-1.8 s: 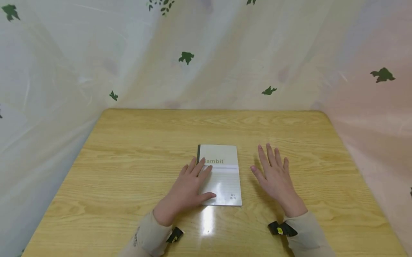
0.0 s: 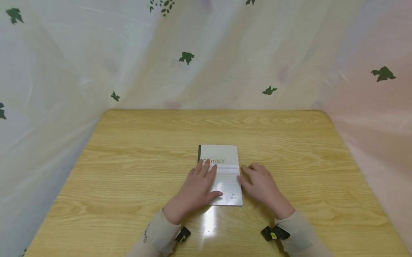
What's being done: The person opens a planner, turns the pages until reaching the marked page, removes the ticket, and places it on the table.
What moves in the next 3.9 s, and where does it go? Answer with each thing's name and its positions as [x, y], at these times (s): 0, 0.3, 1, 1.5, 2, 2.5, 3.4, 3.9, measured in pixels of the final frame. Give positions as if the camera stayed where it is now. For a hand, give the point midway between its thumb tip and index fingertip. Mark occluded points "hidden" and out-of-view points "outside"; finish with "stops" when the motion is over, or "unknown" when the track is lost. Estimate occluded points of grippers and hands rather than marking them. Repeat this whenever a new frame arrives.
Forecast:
white Gambit notebook: [219, 175] [219, 175] [219, 175] [219, 175] [217, 173] [212, 172] [210, 170] [200, 171]
left hand: [220, 179] [211, 177] [205, 177] [204, 177] [204, 177] [203, 172] [196, 153] [187, 161]
right hand: [240, 172] [239, 171] [238, 169] [237, 168] [233, 163] [222, 160] [195, 172] [206, 174]

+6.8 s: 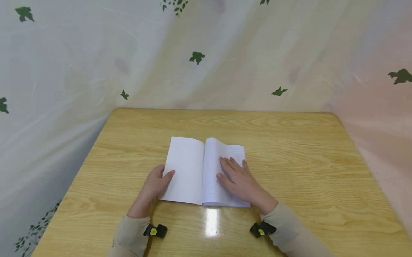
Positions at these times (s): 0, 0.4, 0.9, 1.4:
right hand: [220, 167] [217, 167] [209, 167] [202, 165]

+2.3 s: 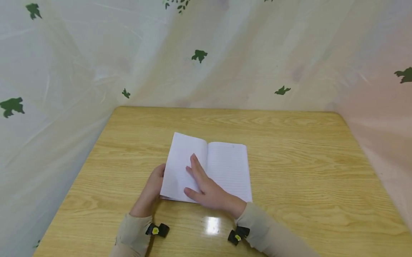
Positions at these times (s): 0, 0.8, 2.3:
right hand: [189, 172] [184, 186] [232, 165]

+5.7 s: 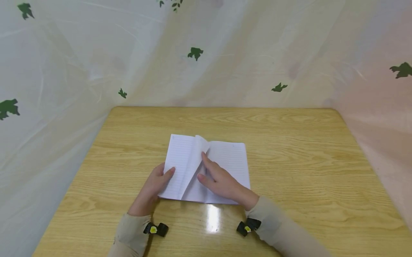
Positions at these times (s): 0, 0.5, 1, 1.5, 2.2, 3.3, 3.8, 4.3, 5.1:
right hand: [201, 163] [195, 167] [193, 167] [189, 175] [187, 181] [226, 161] [237, 162] [235, 163] [227, 162]

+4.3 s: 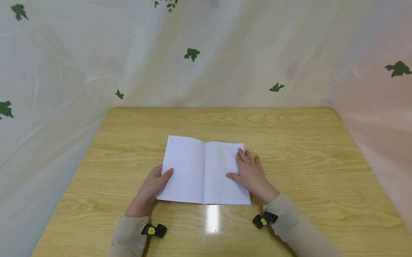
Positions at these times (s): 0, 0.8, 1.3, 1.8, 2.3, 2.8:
right hand: [232, 163] [224, 162] [227, 159] [232, 159] [228, 160] [222, 158]

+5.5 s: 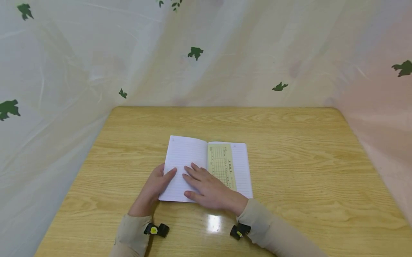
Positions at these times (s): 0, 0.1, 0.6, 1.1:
right hand: [185, 183] [185, 183] [191, 176] [207, 162]

